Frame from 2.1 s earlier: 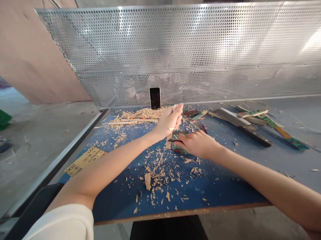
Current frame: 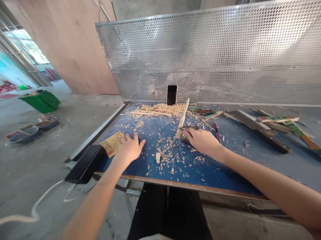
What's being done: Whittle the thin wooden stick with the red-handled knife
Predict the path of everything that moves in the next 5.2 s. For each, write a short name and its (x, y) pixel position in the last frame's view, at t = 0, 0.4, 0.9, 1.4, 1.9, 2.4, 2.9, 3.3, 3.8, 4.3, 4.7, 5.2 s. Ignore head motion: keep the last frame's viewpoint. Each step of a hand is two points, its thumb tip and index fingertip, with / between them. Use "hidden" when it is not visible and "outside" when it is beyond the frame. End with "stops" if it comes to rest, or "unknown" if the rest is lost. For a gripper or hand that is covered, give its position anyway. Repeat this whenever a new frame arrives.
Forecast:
thin wooden stick: (183, 118) (183, 118) (183, 118) (183, 118) (183, 118) (185, 117) (182, 124) (181, 126) (178, 122) stops
red-handled knife: (187, 131) (188, 131) (187, 132) (187, 132) (187, 132) (187, 130) (188, 129) (186, 127) (183, 127) stops
yellow sandpaper sheet: (114, 143) (125, 148) (127, 149) (116, 124) (123, 168) (133, 166) stops
left hand: (143, 140)/(135, 133) (143, 148)/(142, 141) (127, 147)/(117, 143) (115, 125)/(116, 132) (120, 149)/(121, 145) (200, 89)/(195, 98) (205, 95)/(192, 107) (202, 94)/(192, 106) (188, 91)/(183, 103) (183, 92)/(181, 103) (181, 93)/(180, 102) (181, 93)/(179, 103)
right hand: (185, 134)/(188, 135) (187, 136)/(187, 134) (187, 136)/(187, 135) (187, 136)/(188, 135) (187, 136)/(187, 135) (186, 135)/(188, 135) (186, 130)/(191, 132) (185, 129)/(191, 131) (181, 127)/(187, 133) stops

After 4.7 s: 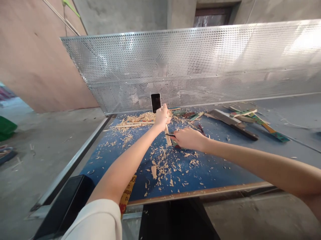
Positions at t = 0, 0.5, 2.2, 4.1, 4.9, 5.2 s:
left hand: (166, 103)/(166, 112) (166, 103)/(166, 113) (176, 103)/(175, 112) (169, 104)/(166, 111) (169, 108)/(166, 112) (172, 109)/(168, 112)
right hand: (172, 137)/(177, 139) (172, 137)/(177, 138) (173, 138)/(177, 138) (179, 139)/(177, 139) (173, 137)/(172, 136) (174, 137)/(173, 137)

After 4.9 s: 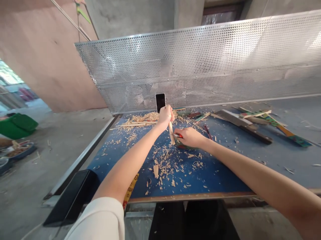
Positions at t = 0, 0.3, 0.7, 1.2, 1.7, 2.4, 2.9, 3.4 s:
thin wooden stick: (171, 128) (171, 127) (171, 126) (171, 126) (175, 113) (171, 145) (170, 143) (168, 146)
red-handled knife: (179, 135) (179, 136) (185, 129) (182, 132) (191, 128) (186, 131) (185, 128) (176, 137)
left hand: (172, 107)/(169, 111) (176, 108)/(172, 111) (175, 109)/(177, 112) (175, 106)/(176, 117) (173, 99)/(178, 107) (182, 120)/(185, 130) (175, 124)/(175, 126) (169, 122)/(166, 127)
right hand: (177, 137)/(175, 136) (177, 137)/(176, 137) (180, 130)/(182, 131) (177, 132)/(178, 133) (181, 131)/(183, 129) (187, 131)/(179, 127) (182, 130)/(182, 126) (174, 139)/(176, 140)

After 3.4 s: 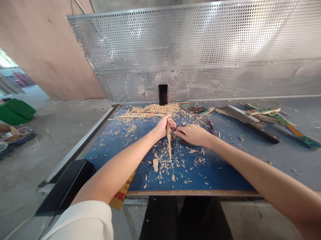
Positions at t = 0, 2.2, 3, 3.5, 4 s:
red-handled knife: (178, 131) (172, 136) (172, 137) (174, 132) (170, 145)

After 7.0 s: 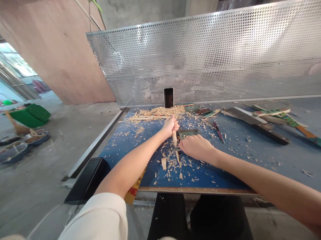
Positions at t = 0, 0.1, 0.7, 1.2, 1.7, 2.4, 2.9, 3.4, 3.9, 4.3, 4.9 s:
thin wooden stick: (175, 140) (175, 140) (185, 141) (186, 130) (185, 129) (181, 128) (183, 129) (184, 128) (183, 124) (183, 124) (181, 129)
red-handled knife: (179, 148) (182, 134) (190, 129) (200, 123) (202, 121) (201, 117) (196, 121) (201, 116) (201, 117) (200, 116) (195, 117)
left hand: (175, 112)/(173, 120) (174, 111)/(173, 119) (176, 113)/(178, 115) (197, 128)/(193, 125) (196, 125)/(196, 122) (193, 121)/(187, 123) (195, 123)/(189, 124) (194, 119)/(193, 124) (191, 121)/(190, 124) (193, 118)/(189, 124) (189, 118)/(186, 128)
right hand: (184, 142)/(185, 144) (187, 133)/(188, 136) (181, 131)/(189, 134) (189, 122)/(194, 127) (192, 119)/(195, 125) (195, 116)/(194, 118) (195, 117)/(195, 125) (202, 111)/(201, 123) (204, 112)/(202, 124) (204, 112)/(202, 121) (199, 113)/(201, 120)

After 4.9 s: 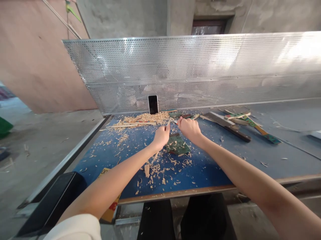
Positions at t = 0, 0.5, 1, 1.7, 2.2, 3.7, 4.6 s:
thin wooden stick: (164, 135) (165, 134) (161, 133) (160, 133) (160, 133) (163, 130) (168, 129)
red-handled knife: (177, 123) (192, 115) (184, 119) (181, 123) (181, 123) (183, 122) (186, 120)
left hand: (171, 124)/(168, 134) (174, 128)/(171, 130) (170, 130)/(169, 128) (171, 129)/(168, 130) (170, 129)/(167, 129) (169, 127)/(168, 129) (171, 130)/(170, 131)
right hand: (180, 119)/(182, 126) (195, 112)/(195, 120) (177, 118)/(180, 125) (173, 123)/(179, 127) (173, 124)/(176, 126) (174, 123)/(177, 121) (177, 120)/(179, 121)

